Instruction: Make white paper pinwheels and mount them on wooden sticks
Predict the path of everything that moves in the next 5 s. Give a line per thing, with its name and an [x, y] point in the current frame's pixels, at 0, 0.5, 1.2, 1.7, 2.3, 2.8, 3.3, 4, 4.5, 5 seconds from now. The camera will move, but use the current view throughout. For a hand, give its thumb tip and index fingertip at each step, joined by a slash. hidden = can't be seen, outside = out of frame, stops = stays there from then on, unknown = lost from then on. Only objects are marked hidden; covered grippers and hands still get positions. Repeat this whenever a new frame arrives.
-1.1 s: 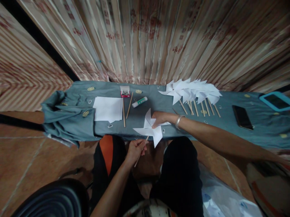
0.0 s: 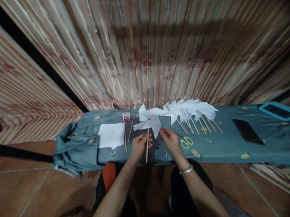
white paper pinwheel on wooden stick: [149, 121] [152, 115] [154, 113] [159, 116] [158, 116] [163, 118] [160, 118] stops
left hand: [151, 134]/[152, 135] [152, 127]/[154, 128] [154, 130]/[153, 129] [159, 133]/[157, 132] [159, 133]/[158, 131] [160, 136]/[159, 135] [158, 135]/[157, 133] stops
right hand: [160, 130]/[158, 132] [149, 139]/[150, 144] [157, 129]/[156, 133] [166, 122]/[167, 128] [160, 125]/[160, 130] [178, 118]/[176, 120] [170, 121]/[170, 124] [169, 123]/[169, 126] [163, 126]/[163, 131] [159, 128]/[159, 133]

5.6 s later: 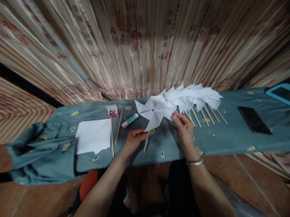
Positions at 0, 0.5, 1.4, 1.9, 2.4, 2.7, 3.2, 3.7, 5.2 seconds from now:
right hand: [173, 116]/[174, 114] [167, 120]/[168, 121] [154, 129]/[156, 132] [149, 129]/[151, 132] [171, 116]/[171, 115] [167, 117]/[168, 118] [160, 122]/[162, 125] [153, 126]/[157, 130] [164, 121]/[164, 122]

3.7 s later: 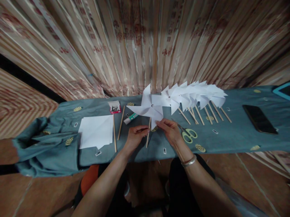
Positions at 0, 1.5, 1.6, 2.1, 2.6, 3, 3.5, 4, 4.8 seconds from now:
right hand: [156, 123]/[159, 127] [167, 117]/[167, 119] [165, 118]/[166, 121] [157, 123]/[160, 128] [152, 124]/[153, 129] [176, 113]/[174, 113] [168, 117]/[169, 119] [159, 123]/[163, 129] [155, 124]/[156, 129]

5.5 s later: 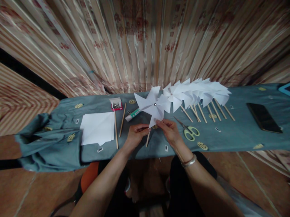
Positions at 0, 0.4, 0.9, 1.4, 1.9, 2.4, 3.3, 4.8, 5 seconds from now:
white paper pinwheel on wooden stick: [155, 106] [156, 106] [155, 105] [153, 106] [154, 106] [160, 105] [167, 98] stops
left hand: [154, 130]/[151, 127] [155, 130]/[154, 128] [154, 128]/[154, 126] [154, 129]/[153, 127] [155, 132]/[155, 129] [154, 135]/[154, 132] [146, 140]/[148, 138] [103, 136]/[105, 137] [101, 135]/[104, 136]
right hand: [156, 121]/[158, 127] [152, 122]/[154, 128] [152, 123]/[154, 129] [153, 124]/[153, 127] [154, 127]/[153, 128] [159, 125]/[158, 129] [171, 109]/[172, 111] [145, 132]/[144, 131] [145, 132]/[144, 131]

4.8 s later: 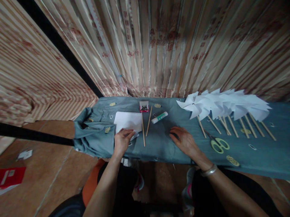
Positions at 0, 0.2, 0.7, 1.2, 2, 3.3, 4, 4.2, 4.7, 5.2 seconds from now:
square white paper sheet: [128, 123] [128, 124] [141, 125] [173, 142] [169, 137] [169, 138] [170, 137] [170, 137] [170, 139] [171, 137]
left hand: [134, 131]/[134, 133] [133, 130]/[134, 132] [145, 136]/[147, 135] [176, 156]/[179, 153] [174, 161]/[176, 145] [173, 161]/[173, 143] [171, 159]/[173, 143] [168, 161]/[171, 145] [156, 170]/[159, 154] [158, 168]/[162, 154]
right hand: [171, 134]/[168, 133] [171, 134]/[168, 133] [172, 139]/[170, 129] [188, 156]/[185, 156] [179, 136]/[177, 135] [178, 136]/[177, 134] [190, 140]/[188, 133] [190, 140]/[187, 133] [194, 139]/[187, 133] [194, 139]/[192, 139]

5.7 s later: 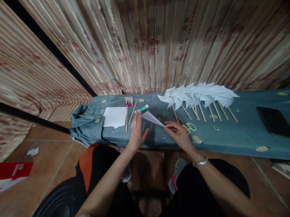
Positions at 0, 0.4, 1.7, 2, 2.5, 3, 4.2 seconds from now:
square white paper sheet: [150, 118] [152, 122] [153, 133] [153, 133] [150, 130] stops
left hand: [147, 127]/[141, 112] [146, 125]/[150, 113] [147, 144]/[153, 138] [148, 144]/[153, 141] [144, 133]/[146, 134] [148, 144]/[153, 134] [149, 144]/[151, 133]
right hand: [165, 128]/[165, 128] [162, 130]/[163, 130] [167, 138]/[159, 133] [164, 141]/[158, 139] [156, 129]/[157, 133] [154, 126]/[155, 128] [153, 124]/[155, 127]

